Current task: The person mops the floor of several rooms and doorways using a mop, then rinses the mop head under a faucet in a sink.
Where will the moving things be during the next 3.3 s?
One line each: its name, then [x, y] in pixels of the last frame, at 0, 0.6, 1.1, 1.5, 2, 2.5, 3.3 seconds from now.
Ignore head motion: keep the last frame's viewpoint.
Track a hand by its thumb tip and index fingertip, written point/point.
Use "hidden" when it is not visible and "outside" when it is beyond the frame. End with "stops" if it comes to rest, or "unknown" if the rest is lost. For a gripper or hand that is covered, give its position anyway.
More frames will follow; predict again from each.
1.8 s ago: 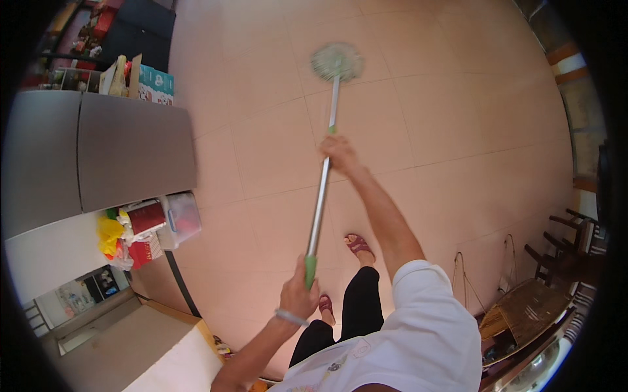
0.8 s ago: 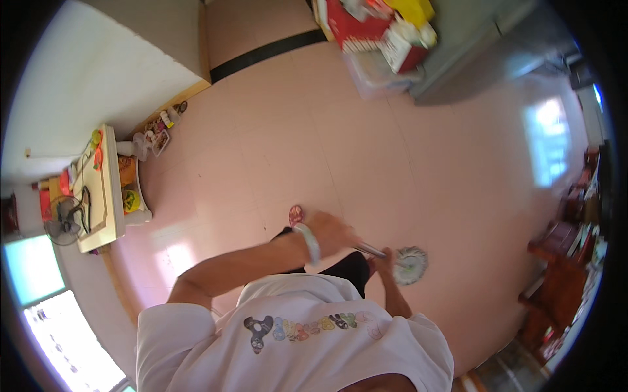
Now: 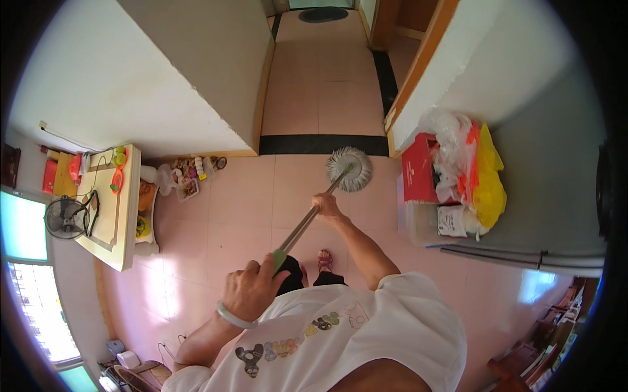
mop with steel and green handle: [322, 202] [327, 67] [347, 13] [351, 2] outside outside outside
left hand: [284, 273]/[272, 258] [299, 38]/[293, 39] outside outside outside outside outside
right hand: [310, 207]/[317, 208] [323, 98]/[328, 99] [344, 42]/[349, 43] [353, 29]/[356, 28] [338, 12]/[341, 10] outside outside

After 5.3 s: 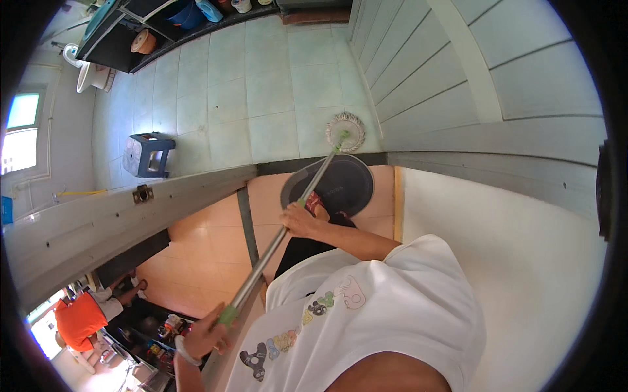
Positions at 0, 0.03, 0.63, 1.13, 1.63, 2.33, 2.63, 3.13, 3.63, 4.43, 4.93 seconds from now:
mop with steel and green handle: [299, 204] [301, 203] [317, 78] [315, 65] [309, 229] [283, 90] [281, 47] [286, 163] [271, 168] [227, 42] [219, 150]
left hand: [220, 320]/[225, 311] [225, 319]/[228, 310] [311, 168]/[304, 170] [310, 151]/[301, 150] [317, 361]/[304, 354] [283, 180]/[276, 186] [292, 104]/[279, 108] [328, 293]/[311, 293] [307, 303]/[301, 304] [222, 74]/[219, 82] [252, 211]/[252, 223]
right hand: [286, 227]/[285, 222] [287, 228]/[286, 224] [319, 106]/[317, 105] [318, 94]/[317, 94] [319, 262]/[317, 261] [296, 124]/[294, 123] [297, 76]/[295, 75] [314, 193]/[311, 190] [298, 198]/[296, 197] [250, 64]/[247, 63] [257, 173]/[253, 172]

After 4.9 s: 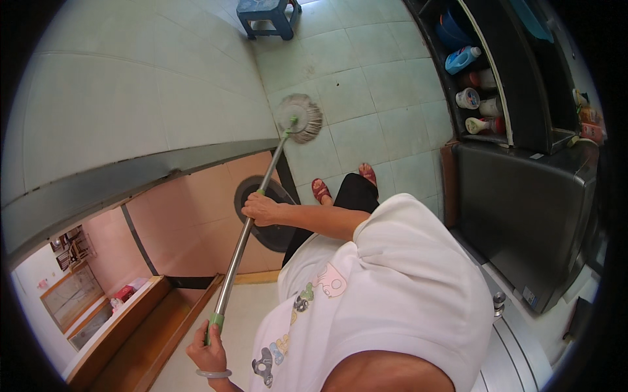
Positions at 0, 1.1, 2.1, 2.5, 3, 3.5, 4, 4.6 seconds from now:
mop with steel and green handle: [260, 192] [327, 100] [391, 43] [397, 6] [411, 16] [425, 100] [273, 154] [360, 76]
left hand: [212, 326]/[206, 322] [300, 236]/[288, 225] [329, 73]/[319, 56] [349, 10]/[341, 1] [400, 60]/[393, 38] [339, 124]/[356, 96] [199, 309]/[186, 279] [328, 195]/[307, 157]
right hand: [255, 217]/[254, 214] [314, 133]/[314, 132] [359, 73]/[362, 71] [372, 24]/[378, 26] [387, 36]/[391, 35] [393, 118]/[397, 120] [265, 191]/[261, 187] [338, 118]/[336, 116]

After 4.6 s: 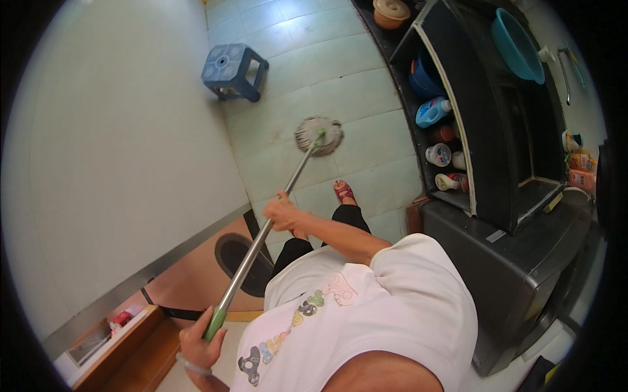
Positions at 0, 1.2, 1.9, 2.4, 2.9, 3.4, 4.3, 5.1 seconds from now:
mop with steel and green handle: [283, 199] [282, 132] [277, 29] [305, 15] [339, 48] [332, 105] outside [386, 106]
left hand: [224, 331]/[211, 311] [251, 257]/[237, 245] [281, 74]/[267, 72] [318, 57]/[299, 46] [274, 119]/[272, 89] [197, 122]/[217, 96] [222, 15]/outside [308, 48]/[330, 44]
right hand: [275, 223]/[274, 220] [280, 168]/[275, 165] [273, 58]/[274, 59] [300, 46]/[298, 45] [320, 81]/[323, 77] [306, 135]/[312, 134] [275, 32]/[279, 30] [367, 121]/[370, 127]

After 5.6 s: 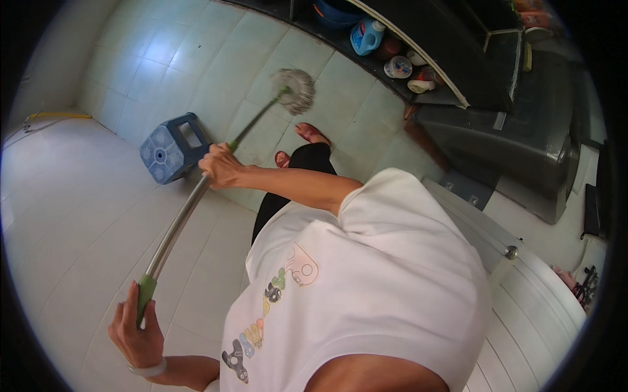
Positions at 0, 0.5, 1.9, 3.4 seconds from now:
mop with steel and green handle: [232, 147] [278, 154] [321, 289] [421, 302]
left hand: [151, 303]/[136, 279] [260, 346]/[244, 326] [333, 379]/[330, 383] [418, 382]/[410, 377]
right hand: [210, 179]/[212, 172] [239, 179]/[247, 175] [302, 287]/[308, 277] [395, 268]/[398, 261]

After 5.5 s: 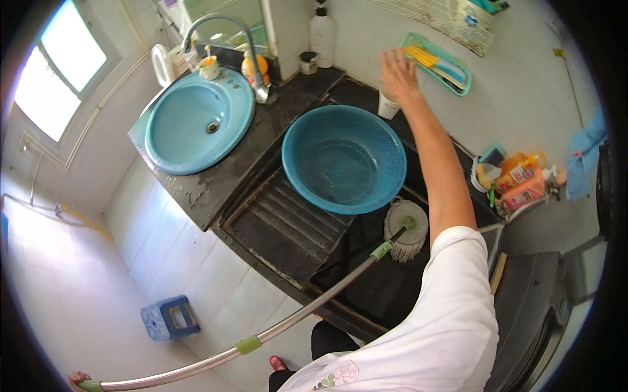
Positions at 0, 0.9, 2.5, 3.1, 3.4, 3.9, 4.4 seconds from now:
mop with steel and green handle: [248, 345] [293, 369] outside outside outside [340, 385] [336, 379]
long chrome swivel faucet: [396, 67] [428, 142] stops
right hand: [390, 73]/[387, 56] [322, 383]/[317, 367] [323, 386]/[331, 384] [321, 366]/[326, 367] [325, 362]/[329, 363] [334, 351]/[341, 352] [333, 351]/[336, 352]

